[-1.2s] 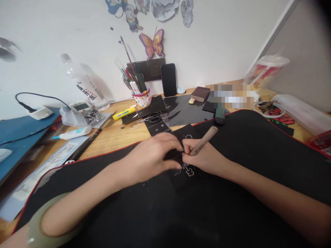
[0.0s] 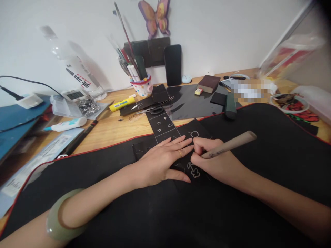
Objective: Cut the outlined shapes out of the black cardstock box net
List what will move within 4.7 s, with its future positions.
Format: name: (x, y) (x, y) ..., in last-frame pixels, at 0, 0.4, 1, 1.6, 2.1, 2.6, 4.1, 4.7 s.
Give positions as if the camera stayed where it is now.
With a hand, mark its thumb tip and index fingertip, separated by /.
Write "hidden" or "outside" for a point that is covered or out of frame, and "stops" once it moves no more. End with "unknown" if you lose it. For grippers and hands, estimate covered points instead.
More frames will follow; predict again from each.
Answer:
black cardstock box net: (173, 141) (173, 142) (172, 141) (177, 147) (234, 102) hidden (210, 133) (179, 164)
beige pen-style craft knife: (228, 146) (233, 147) (233, 137) (269, 121) (296, 116) hidden (304, 62) (290, 111)
left hand: (191, 184)/(196, 147) (191, 183)/(197, 147) (191, 182)/(197, 147) (183, 176)/(194, 152) (231, 102)/(219, 95) unknown
right hand: (198, 155)/(206, 157) (199, 156)/(207, 159) (199, 152)/(210, 155) (219, 116)/(222, 128) (253, 96)/(236, 109) unknown

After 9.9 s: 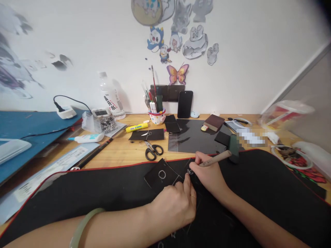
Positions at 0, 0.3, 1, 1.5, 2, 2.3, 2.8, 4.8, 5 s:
black cardstock box net: (176, 178) (176, 179) (176, 180) (176, 179) (175, 181) (174, 181) (176, 181) (182, 201) (182, 201)
beige pen-style craft knife: (215, 159) (214, 159) (212, 158) (226, 157) (213, 187) (211, 194) (217, 174) (220, 165) (220, 164)
left hand: (187, 197)/(192, 184) (186, 195)/(192, 183) (186, 196)/(192, 184) (186, 199)/(192, 185) (188, 203)/(193, 185) (188, 202)/(193, 185) (187, 202)/(192, 185) (184, 141)/(185, 135) (180, 145)/(180, 145)
right hand: (194, 164)/(202, 167) (194, 165)/(202, 168) (194, 165)/(201, 168) (197, 152)/(198, 161) (191, 174)/(189, 167) (193, 170)/(190, 170) (193, 168)/(193, 172) (200, 155)/(198, 157) (199, 154)/(198, 156)

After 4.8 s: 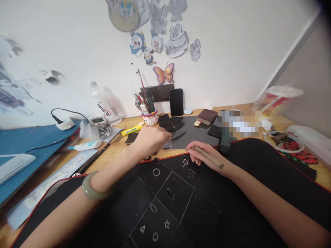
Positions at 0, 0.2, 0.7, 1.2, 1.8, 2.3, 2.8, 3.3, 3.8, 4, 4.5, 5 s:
black cardstock box net: (173, 194) (173, 194) (173, 194) (169, 194) (173, 196) (172, 195) (170, 202) (170, 201) (170, 201) (170, 201) (168, 200) (167, 194)
beige pen-style craft knife: (208, 156) (209, 155) (209, 156) (211, 154) (210, 140) (207, 143) (206, 144) (202, 143) (207, 146) (207, 149) (191, 159) (197, 152)
left hand: (173, 138)/(173, 131) (169, 142)/(170, 141) (170, 143)/(171, 144) (192, 177)/(187, 151) (191, 178)/(186, 151) (191, 182)/(189, 150) (188, 197)/(197, 162) (185, 178)/(185, 167) (183, 176)/(186, 177) (183, 175)/(185, 177) (177, 161)/(180, 161) (177, 164)/(181, 163)
right hand: (189, 149)/(188, 151) (189, 148)/(188, 150) (189, 149)/(189, 149) (189, 147)/(188, 148) (191, 143)/(187, 153) (188, 150)/(194, 151) (191, 160)/(197, 157) (189, 158)/(193, 160) (192, 161)/(196, 159) (193, 164)/(196, 161) (178, 170)/(185, 173) (180, 162)/(185, 170)

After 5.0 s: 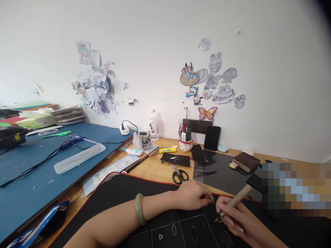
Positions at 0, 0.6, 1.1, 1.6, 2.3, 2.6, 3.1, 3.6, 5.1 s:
black cardstock box net: (195, 231) (198, 238) (198, 238) (198, 238) (200, 241) (199, 240) (199, 240) (199, 240) (203, 238)
beige pen-style craft knife: (237, 198) (236, 197) (237, 196) (247, 195) (247, 202) (248, 201) (247, 203) (245, 202) (254, 213)
left hand: (209, 202)/(213, 204) (209, 200)/(213, 203) (211, 201)/(213, 204) (210, 200)/(214, 204) (214, 218)/(219, 218) (214, 217)/(218, 220) (214, 216)/(217, 219) (214, 217)/(217, 219) (217, 221)/(221, 203)
right hand: (217, 201)/(220, 212) (221, 199)/(225, 208) (221, 200)/(226, 208) (229, 195)/(233, 199) (224, 206)/(234, 210) (224, 205)/(235, 211) (223, 206)/(234, 211) (221, 204)/(233, 211) (229, 200)/(229, 191)

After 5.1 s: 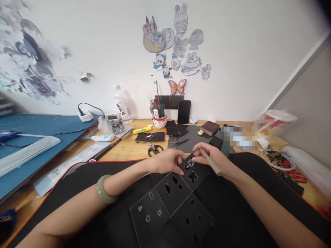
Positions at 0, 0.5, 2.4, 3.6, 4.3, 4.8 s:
black cardstock box net: (173, 191) (186, 183) hidden (180, 146) (182, 160) (182, 197)
beige pen-style craft knife: (210, 162) (213, 156) (214, 155) (235, 132) (253, 129) (224, 149)
left hand: (184, 176)/(188, 162) (186, 160)/(184, 159) unknown
right hand: (193, 158)/(194, 152) (196, 151)/(199, 148) (206, 146)/(205, 143) (231, 128)/(231, 124) (236, 122)/(229, 123) (204, 153)/(207, 157)

